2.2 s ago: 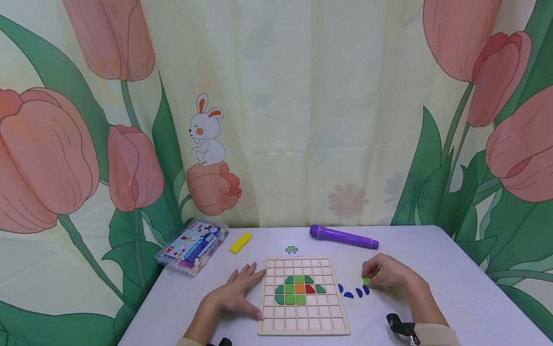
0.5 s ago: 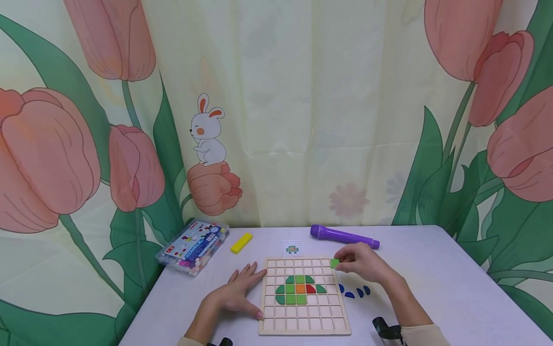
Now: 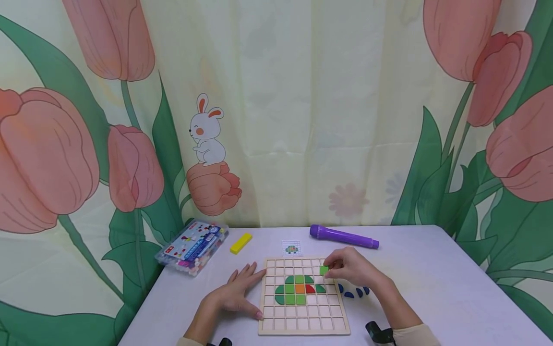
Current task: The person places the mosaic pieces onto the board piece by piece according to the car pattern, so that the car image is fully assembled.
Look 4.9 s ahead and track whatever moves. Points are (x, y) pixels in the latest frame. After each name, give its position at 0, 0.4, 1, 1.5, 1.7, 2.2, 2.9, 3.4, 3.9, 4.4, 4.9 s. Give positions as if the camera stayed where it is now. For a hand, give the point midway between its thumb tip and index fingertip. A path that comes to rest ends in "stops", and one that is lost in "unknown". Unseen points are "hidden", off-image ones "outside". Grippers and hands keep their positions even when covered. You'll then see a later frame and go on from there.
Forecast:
light green square tile: (324, 270) (318, 280) (314, 294) (314, 298) stops
right hand: (327, 273) (320, 284) (316, 297) (316, 301) (315, 301) (313, 302) (314, 292) (329, 269) (345, 257) (360, 259) (367, 266)

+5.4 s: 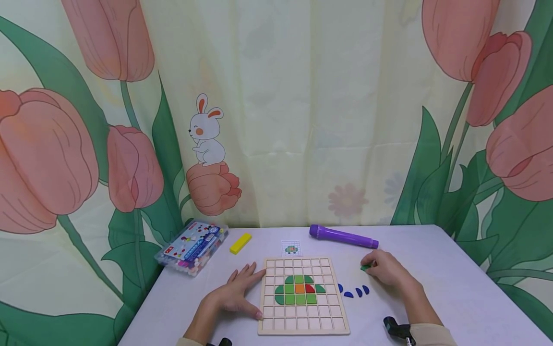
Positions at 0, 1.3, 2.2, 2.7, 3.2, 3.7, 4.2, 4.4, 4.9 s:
dark green quarter-circle tile: (365, 267) (349, 258) (327, 268) (325, 277) (320, 290) (321, 298) stops
right hand: (368, 269) (349, 261) (328, 271) (327, 282) (322, 292) (322, 299) stops

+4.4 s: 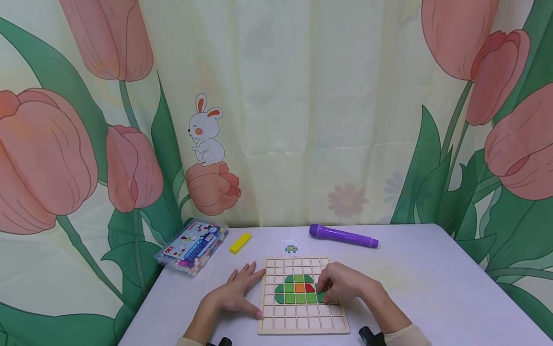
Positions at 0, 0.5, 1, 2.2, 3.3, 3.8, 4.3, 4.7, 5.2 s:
blue semicircle tile: (340, 287) (340, 287) (340, 287) (340, 287) (341, 284) (341, 285) (334, 278) (324, 276) (312, 280)
right hand: (324, 301) (323, 301) (320, 288) (345, 283) (345, 287) (344, 287) (336, 278) (326, 277) (314, 282)

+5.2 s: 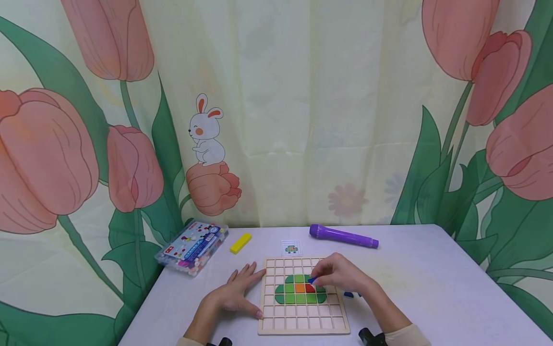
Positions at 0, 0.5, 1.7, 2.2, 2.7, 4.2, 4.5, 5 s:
blue semicircle tile: (312, 281) (298, 293) (289, 311) stops
right hand: (314, 282) (302, 296) (293, 316) (293, 317) (294, 314) (345, 278) (351, 283) (353, 293)

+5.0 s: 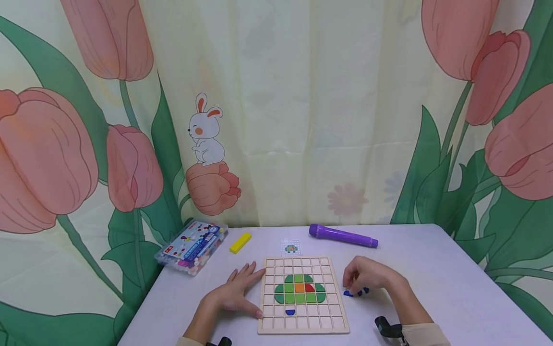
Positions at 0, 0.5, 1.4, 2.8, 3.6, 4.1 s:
blue semicircle tile: (347, 293) (345, 290) (338, 271) (303, 277) (290, 300) (288, 305)
right hand: (352, 293) (351, 295) (342, 276) (305, 281) (293, 304) (290, 309)

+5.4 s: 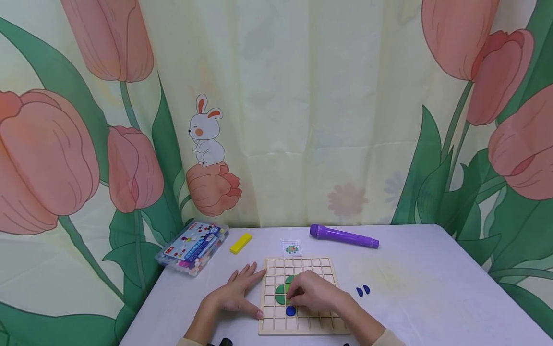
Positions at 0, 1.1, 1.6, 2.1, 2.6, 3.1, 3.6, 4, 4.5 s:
blue semicircle tile: (359, 291) (359, 291) (359, 291) (359, 291) (358, 289) (357, 287) (356, 285) (345, 281) (334, 275)
right hand: (291, 305) (326, 268) (341, 271) (353, 281) (361, 293) (362, 292) (359, 289) (348, 281) (338, 273)

